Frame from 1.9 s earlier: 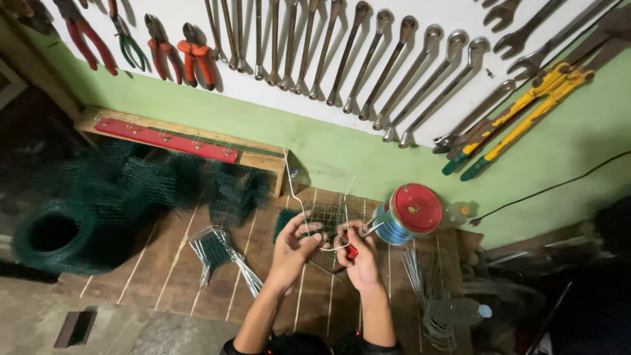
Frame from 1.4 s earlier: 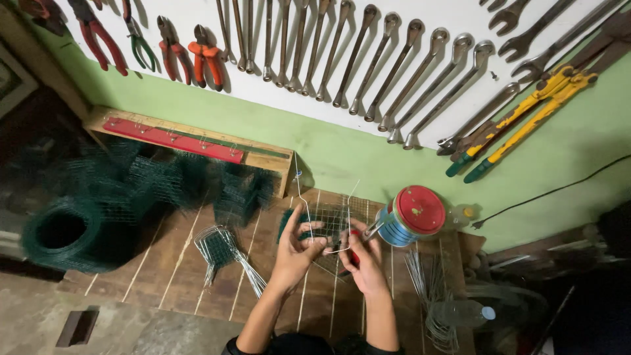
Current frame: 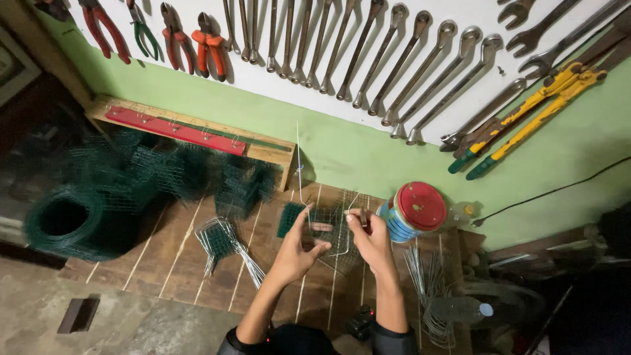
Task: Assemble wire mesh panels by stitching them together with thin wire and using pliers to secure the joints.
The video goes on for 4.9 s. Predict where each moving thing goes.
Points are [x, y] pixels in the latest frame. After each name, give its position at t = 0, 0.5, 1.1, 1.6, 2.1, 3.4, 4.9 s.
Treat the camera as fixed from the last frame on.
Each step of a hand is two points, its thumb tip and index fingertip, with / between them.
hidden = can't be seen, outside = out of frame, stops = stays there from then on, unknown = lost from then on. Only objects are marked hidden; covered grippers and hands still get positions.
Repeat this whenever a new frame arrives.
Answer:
bent wire frame with mesh panel: [329, 229] [318, 220] [321, 222] [326, 221] [328, 218] [339, 221] [344, 214]
red-handled pliers: [366, 228] [355, 237] [362, 233] [368, 226] [370, 214] [378, 219] [374, 246]
left hand: [326, 246]/[314, 202] [318, 232]/[301, 205] [309, 225]/[309, 214] [315, 234]/[316, 226] [314, 226]/[309, 214] [324, 230]/[318, 216] [326, 227]/[323, 214]
right hand: [349, 219]/[346, 216] [333, 243]/[343, 207] [345, 227]/[340, 216] [354, 216]/[349, 214] [355, 209]/[349, 205] [364, 212]/[358, 209] [354, 237]/[356, 227]

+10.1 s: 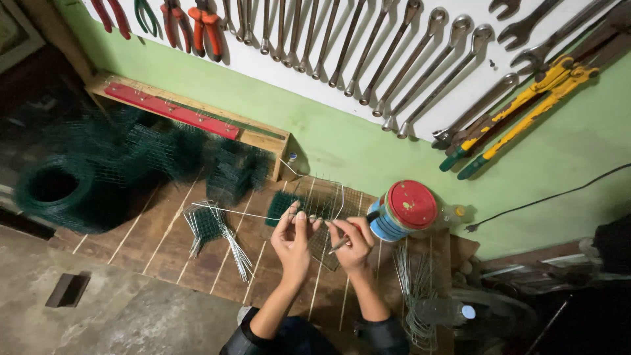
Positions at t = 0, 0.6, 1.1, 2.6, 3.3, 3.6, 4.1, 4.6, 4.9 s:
bent wire frame with mesh panel: [319, 198] [313, 194] [307, 189] [298, 178] [288, 178] [288, 180] [289, 188] [290, 188] [286, 184]
red-handled pliers: [346, 239] [340, 224] [330, 221] [315, 211] [308, 211] [305, 213] [309, 213] [317, 206] [307, 212]
left hand: [300, 216]/[299, 204] [294, 211]/[294, 200] [288, 206]/[287, 195] [298, 195]/[295, 187] [291, 194]/[288, 187] [290, 197]/[289, 189] [289, 203]/[288, 197] stops
right hand: [330, 224]/[335, 220] [320, 218]/[318, 216] [314, 213]/[316, 207] [314, 209]/[316, 201] [307, 207]/[311, 204] [303, 205]/[304, 207] [303, 208]/[310, 205] [304, 206]/[316, 200] [303, 210]/[305, 207]

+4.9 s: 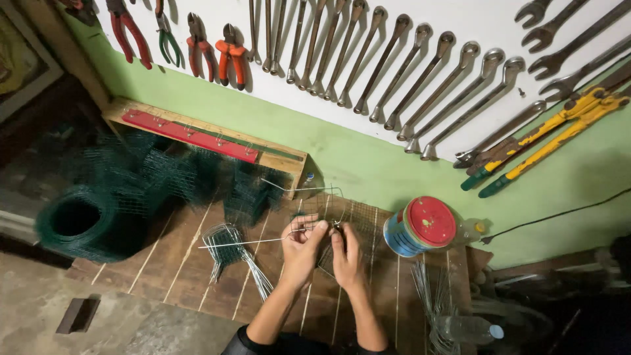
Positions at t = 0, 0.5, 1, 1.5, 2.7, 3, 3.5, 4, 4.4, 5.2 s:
bent wire frame with mesh panel: [317, 208] [320, 212] [317, 210] [319, 211] [327, 217] [325, 212] [342, 219] [354, 211] [360, 219] [369, 224]
red-handled pliers: [338, 235] [334, 236] [334, 239] [338, 240] [338, 246] [339, 244] [384, 234] [383, 242] [394, 261] [394, 262]
left hand: [323, 225]/[318, 219] [324, 226]/[321, 225] [322, 226]/[317, 221] [324, 228]/[320, 221] [327, 232]/[322, 226] [327, 229]/[324, 222] [341, 238]/[332, 210] [347, 230]/[343, 215] [357, 240]/[352, 221] [368, 246]/[360, 229]
right hand: [335, 233]/[335, 229] [333, 234]/[325, 230] [334, 235]/[327, 231] [335, 234]/[337, 240] [338, 240]/[325, 239] [337, 238]/[331, 236] [372, 224]/[367, 216] [372, 236]/[367, 231] [374, 245]/[381, 239] [377, 249]/[386, 240]

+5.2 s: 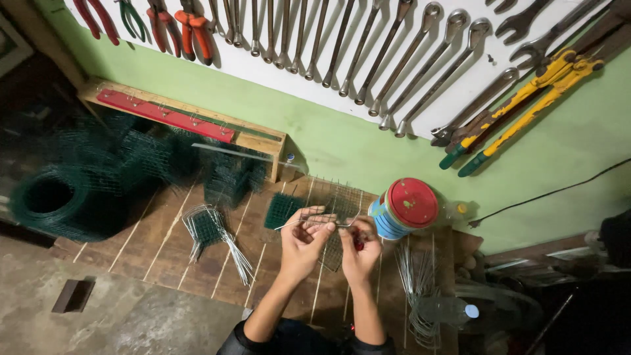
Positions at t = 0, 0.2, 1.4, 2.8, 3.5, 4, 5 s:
bent wire frame with mesh panel: [333, 204] [331, 211] [331, 215] [321, 207] [322, 211] stops
red-handled pliers: [360, 243] [361, 238] [337, 249] [357, 226] [356, 223] [341, 236] [349, 232]
left hand: [330, 226]/[323, 209] [332, 229]/[326, 214] [332, 226]/[323, 224] [324, 227]/[320, 215] [323, 230]/[319, 221] [326, 233]/[315, 227] [321, 231]/[318, 222]
right hand: [343, 231]/[352, 221] [346, 229]/[348, 227] [348, 230]/[336, 244] [340, 231]/[346, 216] [338, 233]/[344, 217] [336, 230]/[336, 227] [334, 238]/[344, 224]

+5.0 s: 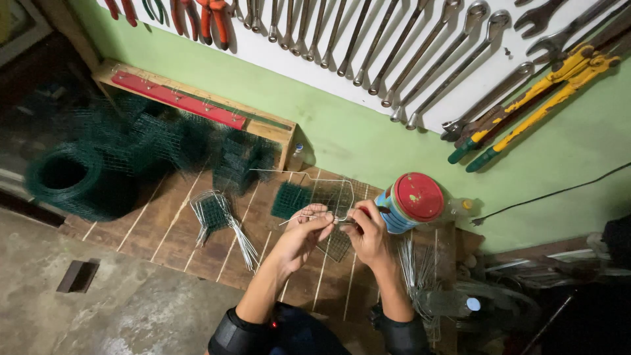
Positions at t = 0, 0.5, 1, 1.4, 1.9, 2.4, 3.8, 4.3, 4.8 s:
bent wire frame with mesh panel: [330, 200] [334, 202] [338, 203] [339, 197] [322, 209] [310, 215] [296, 165] [298, 168] [291, 170]
red-handled pliers: [355, 219] [361, 214] [365, 215] [348, 227] [371, 217] [337, 226] [318, 215] [330, 208] [331, 207]
left hand: [327, 217]/[324, 208] [329, 219]/[328, 212] [333, 222]/[329, 210] [335, 216]/[328, 202] [307, 217]/[305, 191] [282, 200]/[294, 176] [301, 192]/[293, 169] [295, 191]/[290, 170] [296, 192]/[279, 171]
right hand: [339, 224]/[350, 211] [341, 226]/[352, 209] [345, 231]/[354, 214] [343, 222]/[344, 223] [359, 210]/[353, 207] [337, 197]/[331, 199] [321, 200]/[318, 200] stops

